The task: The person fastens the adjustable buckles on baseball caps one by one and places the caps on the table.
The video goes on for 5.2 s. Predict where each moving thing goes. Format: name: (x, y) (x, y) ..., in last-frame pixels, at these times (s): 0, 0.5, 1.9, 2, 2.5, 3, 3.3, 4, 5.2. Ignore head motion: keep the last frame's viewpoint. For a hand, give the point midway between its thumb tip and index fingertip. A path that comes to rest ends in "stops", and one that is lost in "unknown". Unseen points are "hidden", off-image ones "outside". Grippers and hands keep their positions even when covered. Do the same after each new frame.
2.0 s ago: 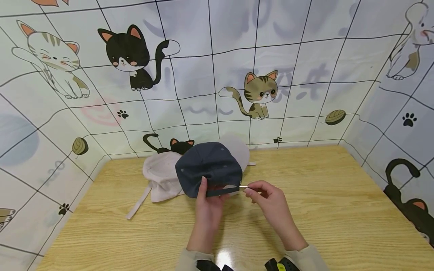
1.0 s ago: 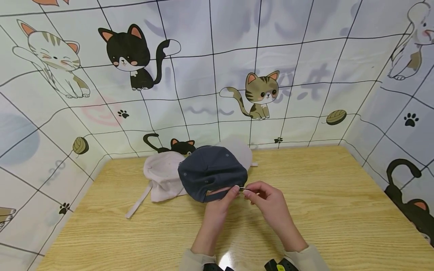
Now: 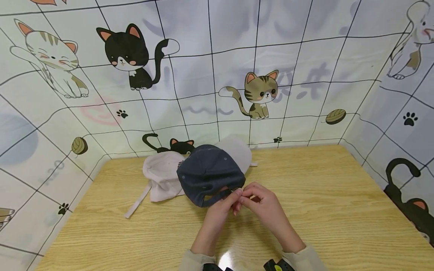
left hand: (244, 196) (243, 195) (243, 194) (242, 194) (233, 193) (236, 193) (239, 195) (242, 194) (232, 190)

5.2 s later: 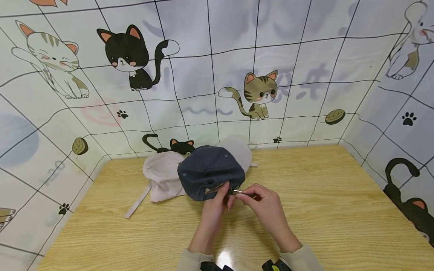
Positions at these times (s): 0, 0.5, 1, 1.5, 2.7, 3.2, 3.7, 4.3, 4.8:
left hand: (232, 190) (228, 186) (240, 193) (241, 193) (223, 182) (219, 181) (236, 193) (242, 193) (241, 192)

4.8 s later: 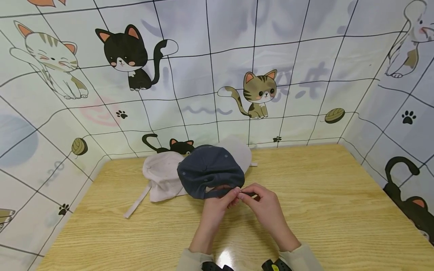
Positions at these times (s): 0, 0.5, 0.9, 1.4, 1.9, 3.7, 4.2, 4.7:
navy blue baseball cap: (210, 171) (211, 171) (211, 170) (213, 170) (211, 170) (236, 181) (238, 180) (241, 182)
left hand: (241, 191) (242, 191) (241, 191) (242, 189) (238, 193) (259, 216) (247, 195) (221, 177)

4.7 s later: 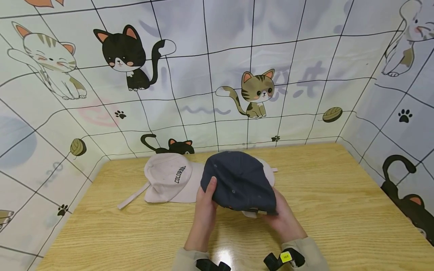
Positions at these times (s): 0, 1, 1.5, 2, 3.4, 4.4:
navy blue baseball cap: (239, 181) (258, 181) (285, 185) (306, 185) (294, 178) (288, 179)
left hand: (219, 176) (238, 180) (264, 187) (292, 192) (272, 185) (209, 164)
right hand: (263, 184) (288, 166) (313, 169) (332, 175) (325, 171) (306, 154)

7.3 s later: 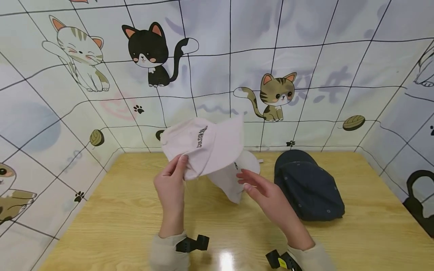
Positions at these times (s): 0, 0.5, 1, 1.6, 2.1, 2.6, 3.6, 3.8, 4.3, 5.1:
pale pink COLORADO baseball cap: (202, 147) (253, 149) (262, 162) (259, 181) (259, 203) (261, 215) (258, 207) stops
left hand: (188, 155) (234, 165) (211, 160) (226, 183) (260, 239) (277, 246) (273, 226) (273, 234) (271, 228) (261, 222)
right hand: (246, 178) (269, 170) (298, 169) (294, 176) (284, 193) (284, 201) (270, 227) (272, 224) (276, 223) (275, 237)

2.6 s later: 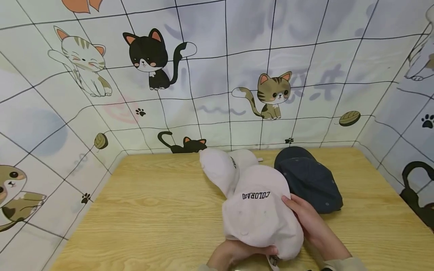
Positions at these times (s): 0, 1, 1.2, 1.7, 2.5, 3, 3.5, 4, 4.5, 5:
pale pink COLORADO baseball cap: (261, 210) (258, 203) (259, 202) (260, 202) (259, 202) (264, 198) stops
left hand: (277, 239) (273, 220) (273, 227) (271, 222) (261, 216) (248, 204) (276, 221) (269, 220) (260, 212) (268, 225)
right hand: (283, 195) (270, 221) (272, 218) (276, 218) (275, 231) (283, 222) (279, 223) stops

